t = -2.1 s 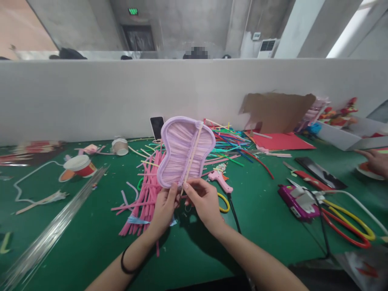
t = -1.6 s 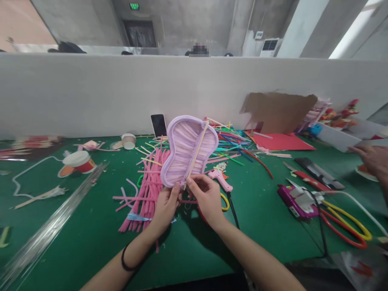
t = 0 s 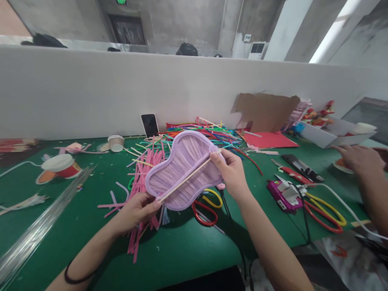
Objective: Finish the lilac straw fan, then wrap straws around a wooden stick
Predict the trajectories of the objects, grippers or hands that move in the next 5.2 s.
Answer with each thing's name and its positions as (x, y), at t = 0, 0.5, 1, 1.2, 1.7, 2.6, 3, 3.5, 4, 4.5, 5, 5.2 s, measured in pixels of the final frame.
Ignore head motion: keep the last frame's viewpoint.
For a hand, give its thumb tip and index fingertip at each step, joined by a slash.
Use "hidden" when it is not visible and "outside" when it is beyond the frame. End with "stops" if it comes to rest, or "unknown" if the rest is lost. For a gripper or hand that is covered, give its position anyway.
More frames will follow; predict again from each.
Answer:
lilac straw fan: (184, 171) (183, 176) (185, 176) (188, 176) (196, 171) (195, 173) (191, 178) (189, 181) (188, 182) (188, 183) stops
bunch of pink straws: (143, 190) (143, 190) (143, 190) (143, 190) (142, 195) (104, 188) (100, 194) stops
left hand: (164, 203)/(160, 211) (162, 204)/(157, 212) (164, 203)/(158, 213) (159, 196)/(163, 208) (148, 193)/(141, 179) (116, 179)/(116, 172) (167, 204)/(169, 205) (173, 202)/(172, 206) (171, 204)/(170, 208) (172, 203)/(170, 207) (172, 200)/(166, 210) (172, 200)/(166, 211)
right hand: (210, 153)/(209, 157) (204, 158)/(206, 161) (206, 160)/(208, 162) (209, 158)/(210, 160) (217, 154)/(220, 159) (216, 154)/(218, 160) (212, 157)/(213, 161) (208, 160)/(209, 164) (205, 161)/(207, 163) (205, 162)/(206, 164) (203, 163)/(204, 165) (202, 163)/(203, 166)

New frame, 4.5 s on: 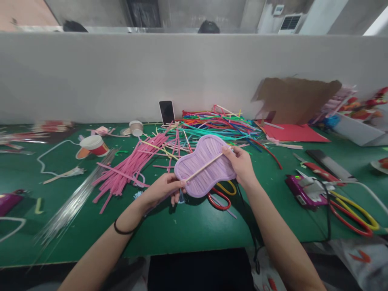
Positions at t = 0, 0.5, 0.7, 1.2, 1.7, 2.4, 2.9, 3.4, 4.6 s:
lilac straw fan: (205, 167) (203, 167) (202, 167) (202, 168) (197, 161) (136, 152) stops
wooden stick: (204, 167) (203, 167) (203, 167) (202, 168) (206, 159) (208, 170) (207, 169) (206, 166) (203, 167)
left hand: (188, 184)/(186, 187) (188, 181)/(182, 190) (188, 181)/(182, 190) (187, 183)/(182, 191) (175, 167)/(175, 184) (172, 173)/(171, 172) (176, 170)/(176, 170) (188, 182)/(190, 183) (185, 182)/(185, 188)
right hand: (222, 149)/(223, 151) (220, 149)/(221, 152) (220, 150)/(220, 153) (220, 149)/(221, 153) (234, 142)/(225, 151) (226, 146)/(228, 144) (226, 145)/(219, 150) (227, 145)/(222, 152) (225, 146)/(219, 154)

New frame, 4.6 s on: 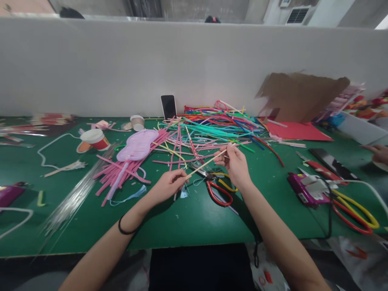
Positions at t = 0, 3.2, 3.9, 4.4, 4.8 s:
wooden stick: (206, 163) hidden (168, 173) (189, 174) (192, 174)
right hand: (229, 142)/(222, 151) (210, 154)/(207, 157) (202, 161)/(195, 162) (204, 158)/(202, 163) (195, 166)/(194, 170)

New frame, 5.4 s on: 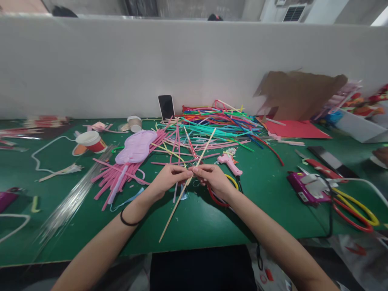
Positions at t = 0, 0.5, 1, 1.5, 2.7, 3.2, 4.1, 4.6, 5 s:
wooden stick: (189, 180) (184, 183) (187, 187) (185, 189) (114, 175) (128, 176) (125, 176) (124, 172) (86, 165)
left hand: (194, 174)/(189, 182) (192, 174)/(189, 180) (194, 174)/(192, 181) (194, 176)/(192, 182) (119, 161)/(125, 156) (119, 168)/(129, 164) (115, 168)/(129, 164) (117, 169)/(130, 164) (139, 162)/(144, 158)
right hand: (193, 170)/(189, 171) (194, 167)/(189, 168) (194, 168)/(191, 170) (192, 169)/(190, 171) (131, 145)/(130, 145) (140, 148)/(135, 149) (138, 148)/(137, 149) unknown

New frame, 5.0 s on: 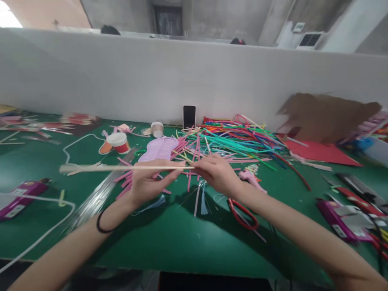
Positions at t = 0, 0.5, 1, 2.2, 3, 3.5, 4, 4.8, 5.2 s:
wooden stick: (130, 168) (231, 207) (227, 208) (223, 212) (227, 210) (227, 208) (223, 208) (228, 211) (227, 211)
wooden stick: hidden (189, 150) (203, 162) (176, 190) (186, 180) (181, 172) (176, 173) (182, 180) (181, 179)
left hand: (177, 171)/(183, 167) (204, 166)/(205, 170) (208, 177)/(208, 176) (212, 187)/(206, 189) (215, 193)/(214, 201) (211, 187)/(210, 189) (208, 187)/(201, 194) (214, 192)/(214, 193) (214, 192)/(215, 191)
right hand: (193, 171)/(189, 171) (218, 182)/(215, 189) (223, 179)/(220, 190) (220, 189)/(217, 190) (220, 195)/(222, 205) (225, 181)/(223, 182) (220, 186)/(216, 185) (220, 190)/(217, 192) (218, 192)/(216, 192)

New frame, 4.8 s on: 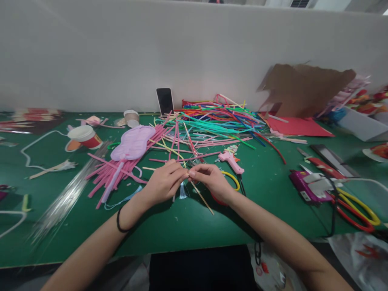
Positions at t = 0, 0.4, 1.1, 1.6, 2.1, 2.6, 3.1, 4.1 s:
wooden stick: (199, 193) (199, 194) (200, 194) (200, 194) (200, 195) (202, 195) (189, 185) (206, 156)
left hand: (186, 177)/(188, 178) (187, 177)/(189, 176) (187, 176)/(193, 171) (185, 176)/(194, 168) (186, 176)/(195, 167) (173, 161)/(179, 157) (176, 162)/(181, 157) (170, 155)/(171, 154)
right hand: (190, 174)/(189, 176) (190, 177)/(189, 176) (190, 175)/(192, 176) (190, 175)/(191, 176) (191, 173)/(192, 176) (189, 175)/(190, 175) (185, 167)/(185, 167) (221, 155)/(222, 155)

